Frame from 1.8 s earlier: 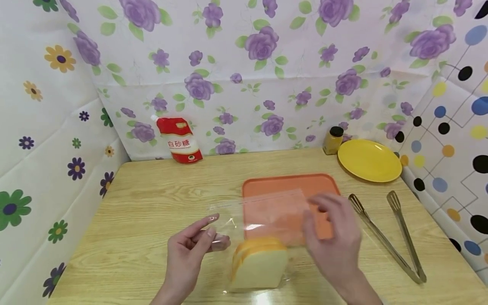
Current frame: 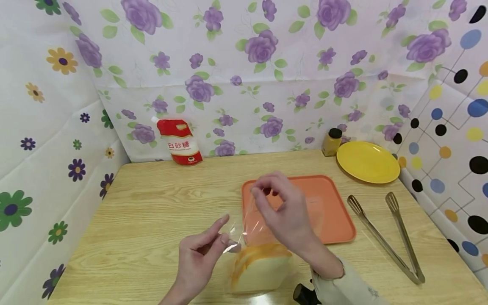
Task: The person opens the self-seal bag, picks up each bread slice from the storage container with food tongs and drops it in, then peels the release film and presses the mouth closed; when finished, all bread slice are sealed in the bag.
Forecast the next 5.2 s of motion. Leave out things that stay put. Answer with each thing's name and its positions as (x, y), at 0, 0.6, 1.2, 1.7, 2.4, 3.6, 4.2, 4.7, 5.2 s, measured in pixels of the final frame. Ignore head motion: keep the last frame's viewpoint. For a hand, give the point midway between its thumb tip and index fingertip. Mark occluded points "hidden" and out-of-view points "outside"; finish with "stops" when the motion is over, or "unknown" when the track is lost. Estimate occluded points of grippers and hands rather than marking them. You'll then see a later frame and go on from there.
thin clear release film strip: (249, 212) (296, 190) (361, 180) (374, 217) (375, 236) hidden (377, 225) stops
left hand: (226, 225) (219, 222) (217, 222) (217, 220) (217, 219) (217, 220) (212, 217) stops
right hand: (250, 190) (319, 155) (402, 153) (396, 178) (367, 213) (365, 201) (303, 210) stops

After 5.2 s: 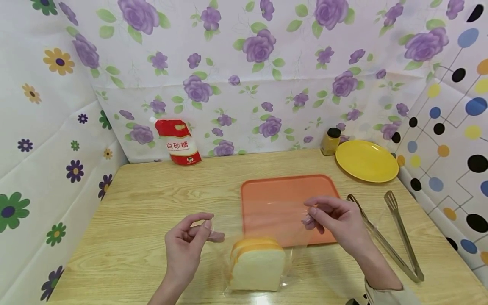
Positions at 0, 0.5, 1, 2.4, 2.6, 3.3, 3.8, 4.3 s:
clear self-seal bag with bread slices: (258, 250) (258, 253) (257, 255) stops
left hand: (210, 218) (210, 222) (207, 223) (219, 225) (217, 226) (221, 235) (219, 237) (215, 235)
right hand: (303, 206) (306, 215) (308, 219) (250, 223) (226, 233) (231, 237) (266, 232) (290, 228)

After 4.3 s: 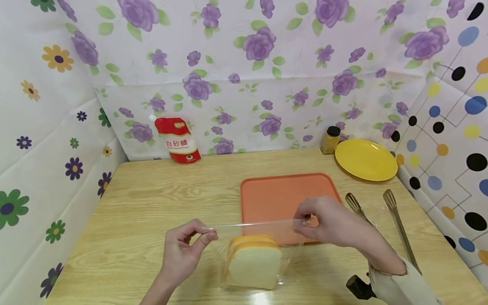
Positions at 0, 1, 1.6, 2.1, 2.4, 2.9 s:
clear self-seal bag with bread slices: (255, 255) (250, 251) (235, 251) (205, 240) (193, 230) hidden
left hand: (214, 233) (204, 237) (183, 228) (154, 217) (145, 208) unknown
right hand: (290, 226) (298, 230) (281, 220) (248, 210) (234, 201) unknown

